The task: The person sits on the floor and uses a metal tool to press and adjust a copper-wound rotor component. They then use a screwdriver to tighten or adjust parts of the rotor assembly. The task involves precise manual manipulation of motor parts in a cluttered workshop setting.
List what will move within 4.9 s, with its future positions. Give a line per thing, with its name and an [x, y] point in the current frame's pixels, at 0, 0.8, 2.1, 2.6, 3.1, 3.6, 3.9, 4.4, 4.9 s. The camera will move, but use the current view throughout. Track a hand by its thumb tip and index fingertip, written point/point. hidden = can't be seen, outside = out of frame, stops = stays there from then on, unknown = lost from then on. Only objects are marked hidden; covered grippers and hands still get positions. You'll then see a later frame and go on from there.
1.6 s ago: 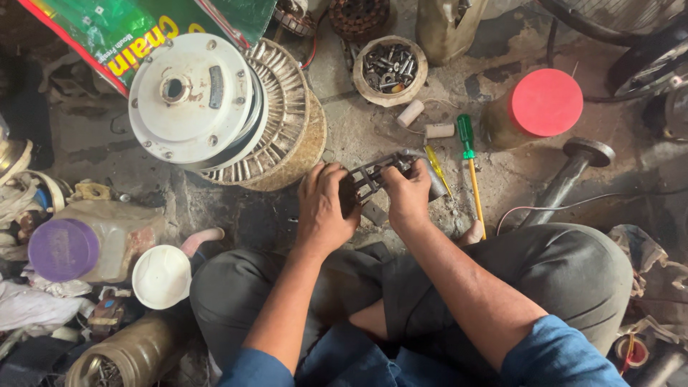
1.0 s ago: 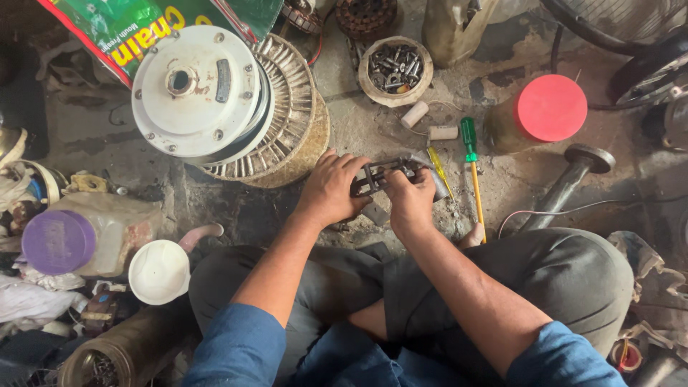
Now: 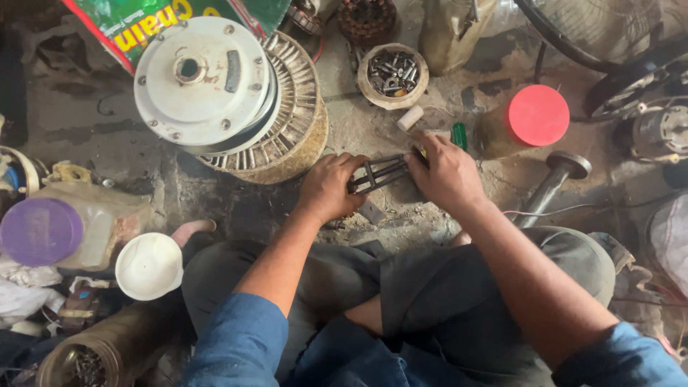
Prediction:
right hand: [407, 154]/[417, 132] [433, 171]/[409, 144] [441, 184]/[412, 166] [420, 151]/[418, 132] [416, 154]/[415, 153] [414, 153]/[414, 144] [420, 183]/[420, 141] [411, 172]/[410, 138] [430, 182]/[416, 138]

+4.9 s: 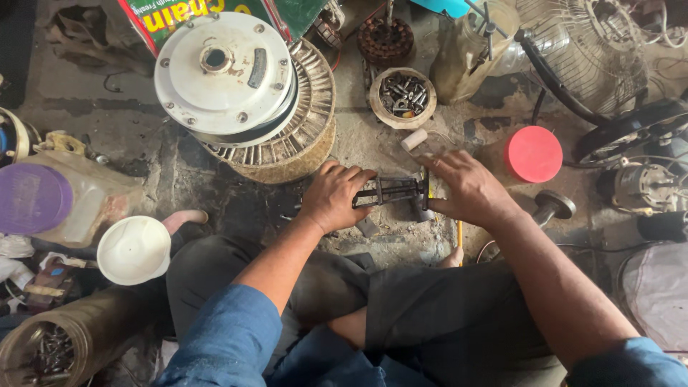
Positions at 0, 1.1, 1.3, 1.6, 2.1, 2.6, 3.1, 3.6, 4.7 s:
dark metal bearing puller: [391, 190] [389, 192] [391, 192] [389, 187] [390, 185] [387, 179] [386, 181] [387, 184] [395, 207]
left hand: [370, 212]/[373, 172] [371, 211]/[374, 171] [372, 211]/[372, 172] [374, 206]/[367, 170] [370, 206]/[364, 170] [375, 203]/[361, 169] [376, 203]/[362, 170] [377, 208]/[366, 173] [376, 203]/[360, 197]
right hand: [430, 201]/[423, 157] [415, 171]/[416, 194] [416, 179]/[417, 191] [427, 189]/[415, 162] [416, 191]/[407, 176] [423, 193]/[408, 150] [432, 198]/[411, 157] [422, 149]/[423, 154] [414, 171]/[415, 188]

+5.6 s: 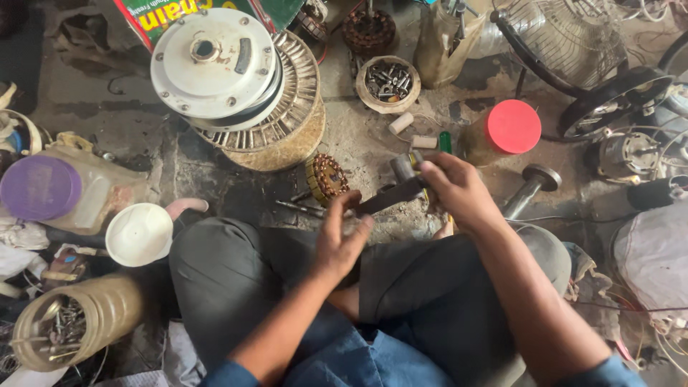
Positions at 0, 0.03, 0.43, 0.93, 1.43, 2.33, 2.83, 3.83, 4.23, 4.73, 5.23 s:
dark metal bearing puller: [391, 197] [391, 199] [379, 218] [360, 207] [354, 215] [368, 221] [373, 219] [407, 220] [400, 214] stops
left hand: [364, 216]/[356, 195] [373, 226]/[361, 200] [368, 227]/[366, 220] [338, 205]/[347, 204] [339, 208]/[349, 204] [336, 201]/[353, 214] [350, 209]/[357, 215] [356, 136]/[354, 127] [322, 165]/[318, 151] [314, 171]/[304, 166] [317, 174]/[304, 166]
right hand: [423, 168]/[417, 170] [431, 168]/[423, 173] [424, 192]/[421, 211] [412, 212]/[396, 213] [426, 197]/[389, 195] [434, 202]/[430, 192] [454, 183]/[445, 192] [419, 221]/[424, 197] [386, 180]/[381, 166] [357, 170]/[364, 165] [337, 189]/[340, 178]

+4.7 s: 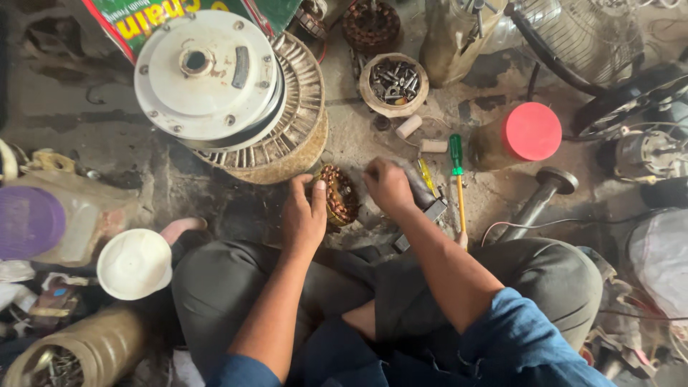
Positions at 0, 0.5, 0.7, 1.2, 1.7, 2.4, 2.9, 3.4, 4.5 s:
copper-wound rotor with yellow rim: [337, 195] [336, 193] [336, 195] [336, 193] [337, 193] [339, 185] [346, 190] [356, 192] [423, 231]
left hand: [322, 182]/[310, 176] [325, 185]/[310, 176] [325, 184]/[308, 176] [325, 183]/[309, 174] [330, 182]/[305, 167] [312, 186]/[320, 167] [316, 184]/[331, 189] [338, 189]/[336, 175] [430, 273]/[437, 262]
right hand: [365, 175]/[371, 168] [345, 198]/[348, 185] [359, 175]/[366, 184] [441, 156]/[410, 130] [418, 167]/[409, 149] [391, 174]/[383, 176] [381, 181]/[373, 193] [394, 186]/[379, 179] [475, 189]/[418, 178]

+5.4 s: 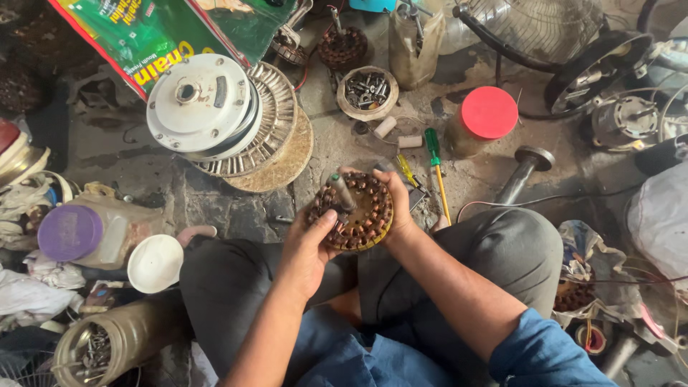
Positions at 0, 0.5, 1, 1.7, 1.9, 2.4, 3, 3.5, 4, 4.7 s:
copper-wound rotor with yellow rim: [351, 211] [315, 246] [323, 242] [328, 240] [326, 234] [327, 205] [318, 190] [313, 180] [317, 186] [321, 185]
small yellow screwdriver: [407, 172] [407, 172] [407, 172] [398, 152] [390, 172] [366, 228] [363, 173] [360, 134] [349, 169] [374, 138]
tiny dark metal ring: hidden hidden [314, 161] [300, 161] stops
left hand: [328, 218]/[329, 201] [295, 237]/[313, 229] [300, 237]/[319, 228] [304, 238]/[319, 229] [303, 234]/[317, 227] [307, 194]/[316, 196] [314, 192]/[305, 188] [309, 185]/[303, 181] [317, 199]/[304, 186] [322, 202]/[307, 191]
right hand: [379, 170]/[341, 169] [350, 209]/[344, 206] [352, 173]/[352, 166] [397, 157]/[410, 147] [375, 139]/[379, 136] [343, 184]/[340, 197] [348, 154]/[362, 154] [360, 145]/[361, 133] [347, 175]/[346, 162] [372, 132]/[375, 139]

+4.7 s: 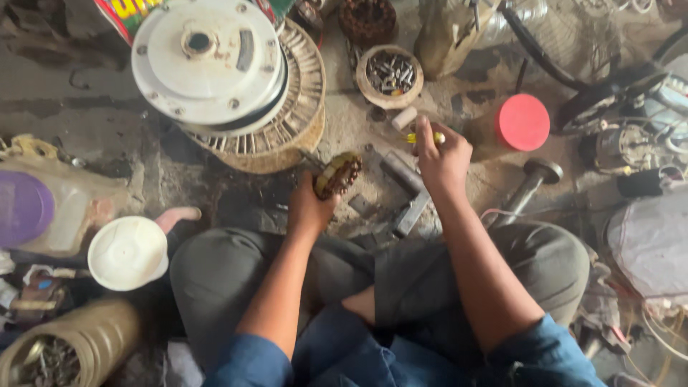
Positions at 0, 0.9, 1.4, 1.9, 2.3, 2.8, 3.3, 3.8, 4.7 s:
small yellow screwdriver: [423, 138] [350, 206] [350, 206] [350, 206] [352, 206] [351, 205] [358, 208] [353, 204] [359, 204]
left hand: [337, 196]/[320, 180] [337, 193]/[319, 176] [337, 192]/[319, 179] [336, 192]/[318, 177] [336, 194]/[318, 176] [335, 193]/[311, 169] stops
right hand: [420, 129]/[415, 135] [357, 213]/[353, 202] [355, 213]/[349, 202] [357, 212]/[348, 203] [360, 207]/[355, 197] [358, 206]/[354, 200] [356, 211]/[356, 199] [355, 206]/[356, 202] [356, 204]/[360, 196]

